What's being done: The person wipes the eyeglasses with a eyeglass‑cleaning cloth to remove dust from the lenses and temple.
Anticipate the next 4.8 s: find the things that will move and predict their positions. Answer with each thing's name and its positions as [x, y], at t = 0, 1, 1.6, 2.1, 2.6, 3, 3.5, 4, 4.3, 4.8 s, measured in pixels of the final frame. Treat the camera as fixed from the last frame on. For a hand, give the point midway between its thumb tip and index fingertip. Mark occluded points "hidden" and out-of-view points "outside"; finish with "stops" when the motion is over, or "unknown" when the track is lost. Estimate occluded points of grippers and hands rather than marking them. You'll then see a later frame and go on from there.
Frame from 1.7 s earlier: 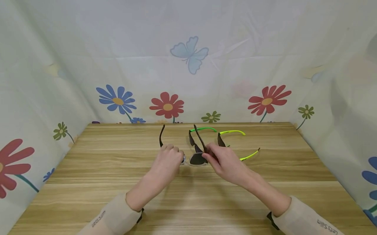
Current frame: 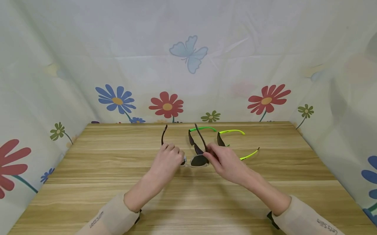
clear-framed sunglasses with black temples: [188, 159] [198, 162] [199, 163] [203, 166] [208, 167] [212, 168] [212, 169] [206, 160] stops
light blue cleaning cloth: [184, 160] [184, 165] [182, 167] [186, 173] [191, 178] [196, 183] [197, 184] [195, 177] [194, 174] [195, 174]
left hand: [181, 156] [184, 161] [182, 162] [186, 166] [189, 171] [193, 175] [195, 178] [192, 173] stops
right hand: [207, 155] [214, 150] [216, 147] [218, 146] [219, 145] [217, 143] [216, 140] [210, 155] [207, 159] [206, 159]

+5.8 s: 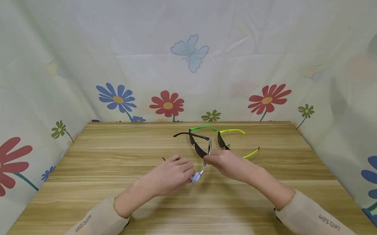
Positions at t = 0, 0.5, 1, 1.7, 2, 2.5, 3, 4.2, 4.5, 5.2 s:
light blue cleaning cloth: [196, 177] [194, 178] [194, 178] [190, 178] [188, 177] [182, 175] [172, 171] [190, 177] stops
left hand: [194, 175] [194, 176] [193, 176] [189, 176] [188, 175] [182, 173] [173, 169] [190, 175] [194, 176] [191, 177]

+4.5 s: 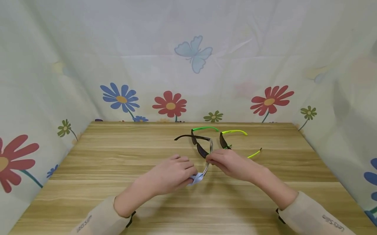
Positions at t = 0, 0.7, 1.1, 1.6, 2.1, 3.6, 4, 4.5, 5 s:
clear-framed sunglasses with black temples: [209, 159] [211, 160] [211, 161] [212, 161] [213, 161] [213, 170] [209, 175] [205, 181] [203, 179]
light blue cleaning cloth: [197, 178] [194, 178] [191, 178] [186, 176] [182, 176] [178, 156] [184, 155] [190, 158] [195, 155]
left hand: [197, 176] [193, 177] [191, 177] [187, 175] [183, 175] [180, 156] [185, 155] [191, 157] [195, 156]
right hand: [211, 162] [214, 163] [213, 163] [215, 163] [216, 163] [217, 172] [212, 177] [209, 181] [207, 178]

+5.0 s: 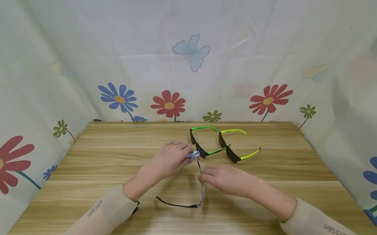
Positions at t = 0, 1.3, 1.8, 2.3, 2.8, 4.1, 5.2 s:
clear-framed sunglasses with black temples: [201, 180] [207, 172] [213, 167] [208, 173] [204, 176] [198, 178] [204, 173]
light blue cleaning cloth: [194, 155] [182, 152] [169, 150] [177, 149] [188, 153] [191, 155] [178, 154]
left hand: [194, 156] [182, 153] [171, 152] [180, 150] [189, 153] [191, 155] [180, 154]
right hand: [206, 178] [213, 170] [218, 167] [214, 172] [209, 175] [205, 176] [211, 171]

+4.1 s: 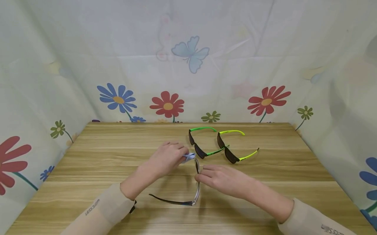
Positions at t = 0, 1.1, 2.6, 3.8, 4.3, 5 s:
clear-framed sunglasses with black temples: [197, 178] [202, 174] [197, 166] [181, 150] [178, 148] [176, 145]
light blue cleaning cloth: [190, 156] [177, 154] [165, 154] [173, 165] [172, 168] [171, 170]
left hand: [190, 156] [179, 154] [168, 155] [175, 165] [173, 168] [172, 169]
right hand: [204, 176] [210, 171] [203, 165] [185, 151] [182, 148] [181, 142]

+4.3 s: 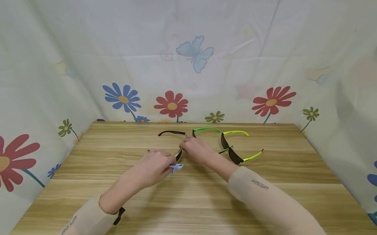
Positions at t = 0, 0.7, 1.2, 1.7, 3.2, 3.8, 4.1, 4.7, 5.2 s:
clear-framed sunglasses with black temples: [183, 148] [181, 144] [183, 138] stops
light blue cleaning cloth: [176, 168] [175, 169] [175, 170] [175, 170] [178, 161] [183, 150] [186, 148] [190, 148] [195, 150]
black sunglasses with green temples: [195, 136] [195, 136] [195, 136] [199, 142] [198, 135] [197, 135] [194, 137] [195, 138] [200, 138]
left hand: [177, 168] [176, 169] [176, 169] [176, 169] [180, 160] [186, 151] [189, 149] [191, 150] [197, 151]
right hand: [185, 148] [185, 142] [198, 148] [212, 153] [215, 146] [213, 147] [210, 151] [208, 152] [206, 153]

